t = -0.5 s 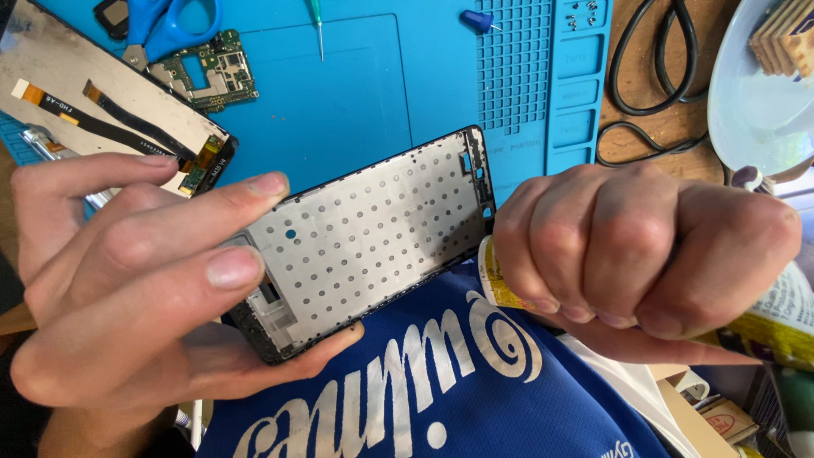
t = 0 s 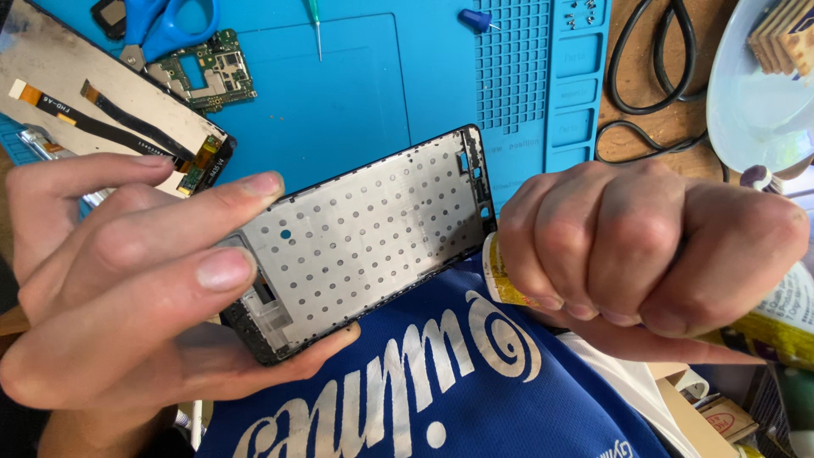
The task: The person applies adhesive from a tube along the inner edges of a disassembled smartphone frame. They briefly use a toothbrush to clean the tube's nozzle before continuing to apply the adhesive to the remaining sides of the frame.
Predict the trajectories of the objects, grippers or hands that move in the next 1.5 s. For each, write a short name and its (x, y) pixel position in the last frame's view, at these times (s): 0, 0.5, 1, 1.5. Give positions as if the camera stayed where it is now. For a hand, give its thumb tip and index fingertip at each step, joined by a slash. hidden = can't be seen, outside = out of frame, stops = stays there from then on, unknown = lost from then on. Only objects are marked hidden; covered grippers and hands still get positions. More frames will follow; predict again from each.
left hand: (361, 356)/(222, 264) (345, 371)/(229, 261) (337, 371)/(233, 263) (330, 371)/(230, 256)
right hand: (713, 362)/(680, 316) (732, 366)/(682, 313) (717, 351)/(683, 306) (738, 351)/(692, 304)

